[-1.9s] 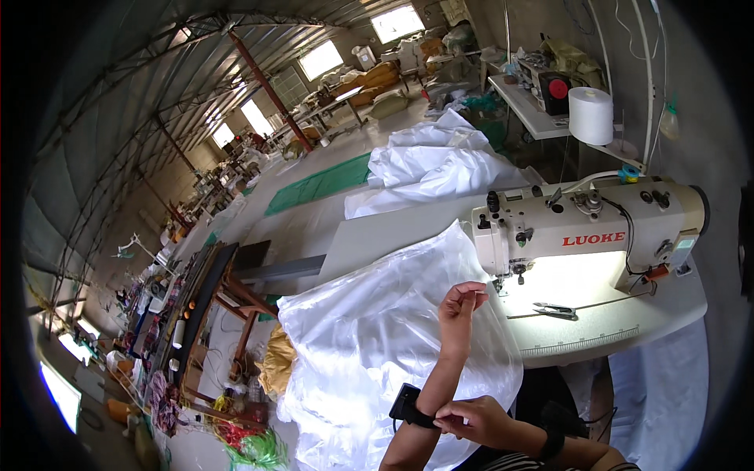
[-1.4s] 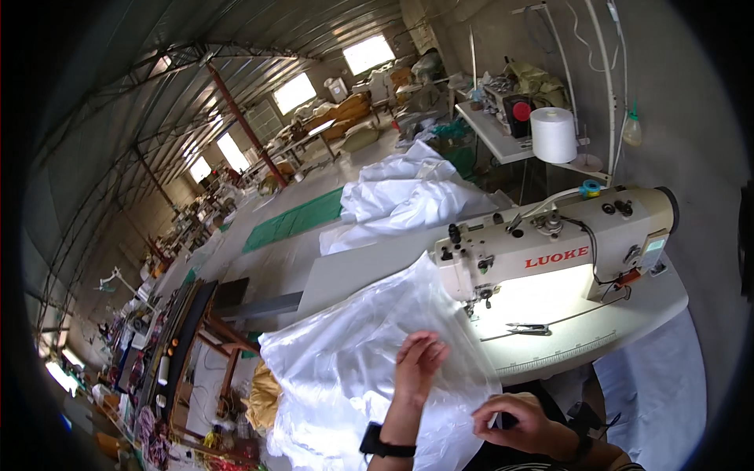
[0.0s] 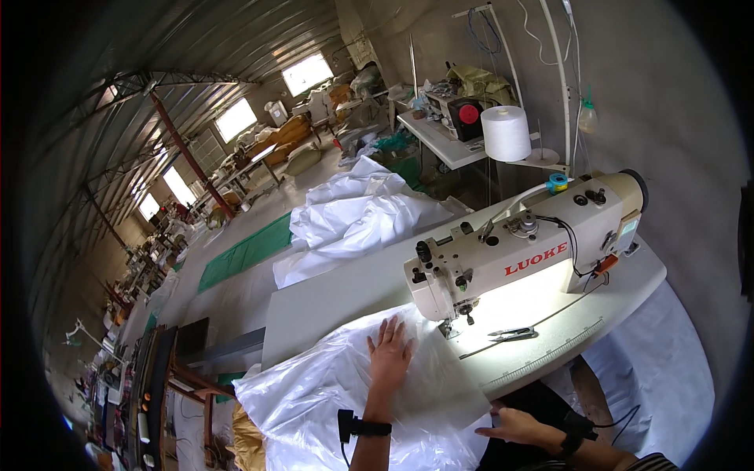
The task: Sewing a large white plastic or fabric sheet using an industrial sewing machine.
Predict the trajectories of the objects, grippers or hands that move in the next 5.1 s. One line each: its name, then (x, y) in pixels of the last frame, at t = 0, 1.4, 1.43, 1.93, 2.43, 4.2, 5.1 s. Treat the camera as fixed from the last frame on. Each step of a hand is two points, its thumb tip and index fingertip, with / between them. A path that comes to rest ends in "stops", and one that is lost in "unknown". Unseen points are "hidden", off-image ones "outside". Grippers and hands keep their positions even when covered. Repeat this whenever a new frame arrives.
translucent plastic sheet: (371, 400) (433, 344) stops
large white woven sheet: (654, 371) (689, 348) (689, 350) (692, 357) (684, 367) (641, 336) (333, 408)
left hand: (415, 346)/(402, 325) (571, 397)/(576, 392) (572, 399)/(576, 390) (619, 379)/(608, 346) (578, 375)/(575, 368) (540, 333)/(538, 318) (242, 447)/(228, 437)
right hand: (479, 432)/(486, 420) (633, 368)/(636, 366) (638, 367)/(640, 366) (676, 360)/(673, 363) unknown

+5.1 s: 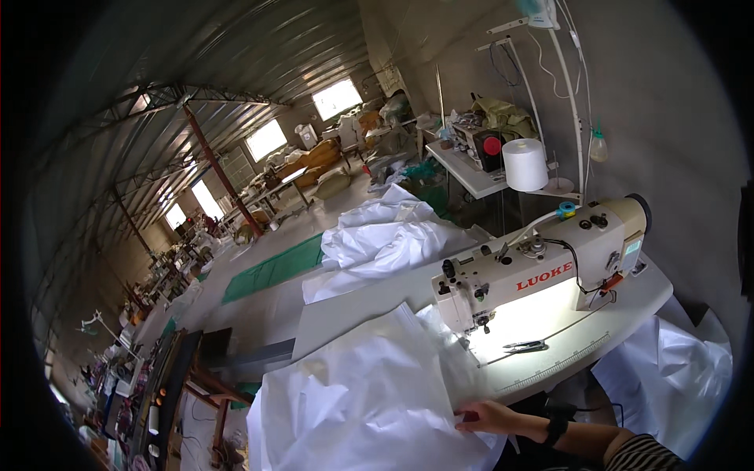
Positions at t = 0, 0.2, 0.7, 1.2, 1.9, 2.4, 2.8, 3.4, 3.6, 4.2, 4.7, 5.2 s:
translucent plastic sheet: (454, 353) (454, 353) (454, 353) (475, 380) (482, 406) (462, 387) (463, 387) (467, 399) (457, 374) (451, 377) (451, 383) (466, 382)
large white woven sheet: (359, 400) (359, 402) (367, 401) (373, 395) (377, 399) (381, 402) (381, 403) (385, 399) (381, 403) stops
left hand: (258, 447)/(246, 437) outside/(216, 463) (385, 352)/(372, 337) (409, 344)/(405, 337) (421, 333)/(416, 333) (398, 330)/(397, 333) (395, 333)/(395, 336) (407, 336)/(406, 339) (410, 339)/(409, 340) (393, 332)/(394, 340) (398, 333)/(403, 339) (414, 342)/(412, 340)
right hand: (457, 425)/(453, 412) (464, 436)/(464, 429) outside (474, 444)/(461, 429) (470, 452)/(469, 448) (467, 442)/(466, 438) (472, 438)/(470, 430) (457, 439)/(459, 438) (474, 436)/(474, 435) (477, 428)/(483, 423) (460, 445)/(461, 436) (490, 429)/(498, 422)

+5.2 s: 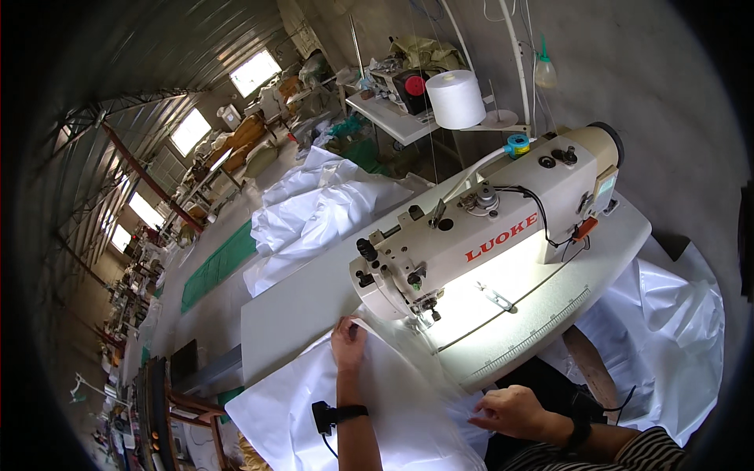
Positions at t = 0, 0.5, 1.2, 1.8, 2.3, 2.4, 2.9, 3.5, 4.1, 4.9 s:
large white woven sheet: (348, 406) (343, 392) (359, 414) (369, 420) (371, 416) (371, 417) (372, 410) (368, 419) stops
left hand: (362, 327)/(359, 325) (358, 318)/(356, 320) (409, 348)/(400, 348) (419, 340)/(418, 334) (445, 342)/(437, 337) (445, 340)/(436, 338) (431, 337)/(435, 325) (431, 343)/(431, 334) (428, 342)/(430, 337) (426, 350)/(428, 342)
right hand: (471, 423)/(478, 409) (456, 417)/(461, 411) (471, 430)/(474, 400) (484, 414)/(487, 390) (485, 417)/(470, 394) (484, 414)/(469, 396) (473, 406)/(478, 386) (472, 409)/(476, 388) (473, 416)/(461, 389) (461, 400)/(452, 375)

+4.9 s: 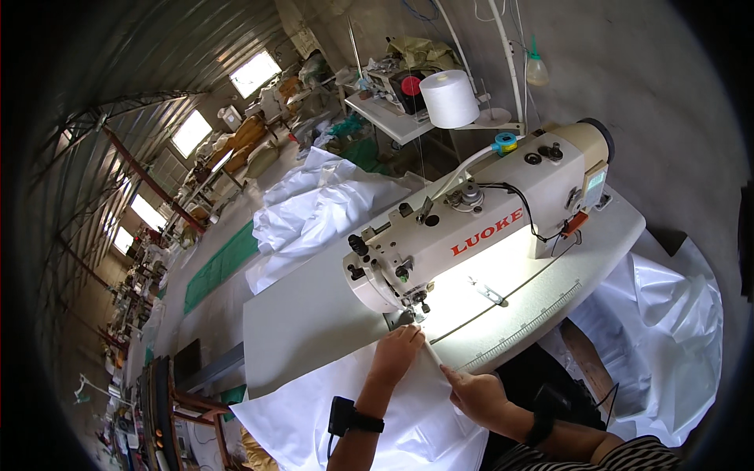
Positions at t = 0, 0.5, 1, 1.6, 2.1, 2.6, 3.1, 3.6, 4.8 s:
large white woven sheet: (359, 406) (353, 401) (354, 399) (347, 391) (348, 391) (355, 398) (362, 403) (357, 417) (369, 425)
left hand: (420, 343)/(422, 336) (438, 349)/(424, 327) (433, 343)/(421, 323) (426, 343)/(422, 324) (429, 349)/(428, 330) (483, 420)/(471, 416) outside outside outside
right hand: (453, 391)/(444, 367) (448, 384)/(444, 354) (447, 378)/(439, 349) (430, 300)/(433, 302) (438, 338)/(445, 339) (495, 387)/(498, 380) outside (474, 432)/(466, 422) outside

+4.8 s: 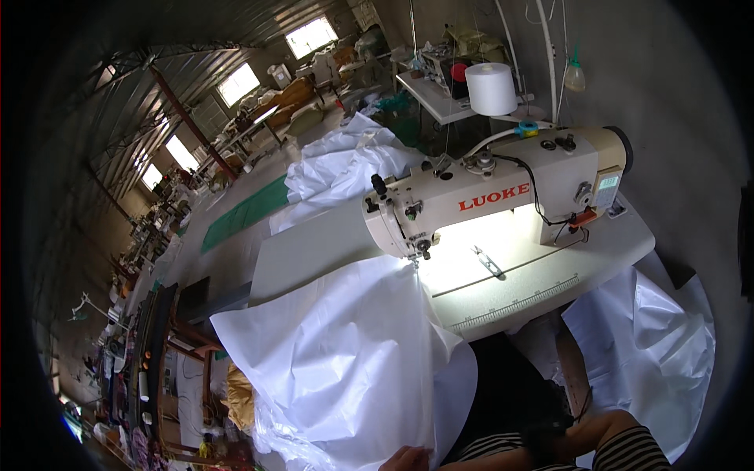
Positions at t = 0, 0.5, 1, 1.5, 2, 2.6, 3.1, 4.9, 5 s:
large white woven sheet: (348, 359) (342, 362) (337, 360) (346, 338) (330, 324) (340, 315) (335, 331) (342, 339) (339, 338)
left hand: (426, 457)/(425, 451) (416, 462)/(420, 455) (426, 460)/(426, 457) (437, 440)/(438, 436) (428, 357)/(429, 353) (361, 370)/(344, 356) (319, 325)/(309, 306) outside/(418, 460) (412, 469)/(412, 462)
right hand: outside outside outside/(443, 467) (434, 366)/(434, 335) (430, 323)/(427, 304) (423, 414)/(421, 406) (460, 382)/(466, 347) outside outside

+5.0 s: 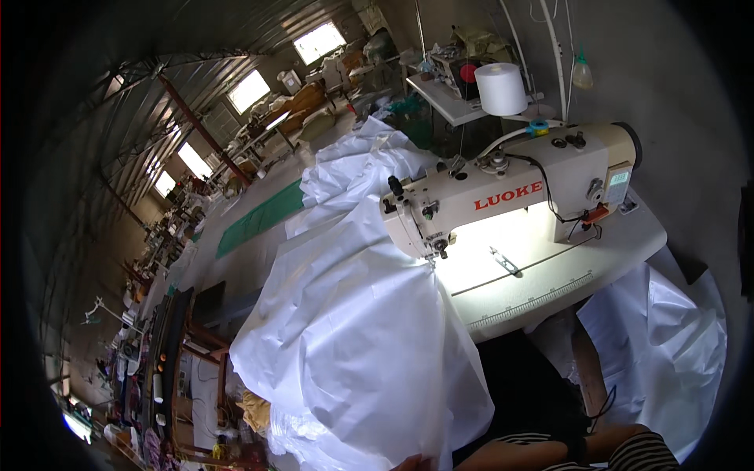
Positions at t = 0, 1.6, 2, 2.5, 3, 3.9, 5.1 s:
large white woven sheet: (359, 336) (350, 319) (346, 308) (352, 310) (352, 300) (357, 303) (358, 313)
left hand: (429, 466)/(429, 459) (463, 441)/(461, 439) (452, 372)/(453, 362) (422, 393)/(414, 376) (369, 373)/(357, 353) (434, 392)/(432, 361) (411, 406)/(407, 397)
right hand: outside (460, 348)/(453, 320) (451, 327)/(447, 304) (461, 383)/(459, 374) (496, 412)/(488, 412) (463, 433)/(473, 426) (445, 433)/(452, 426)

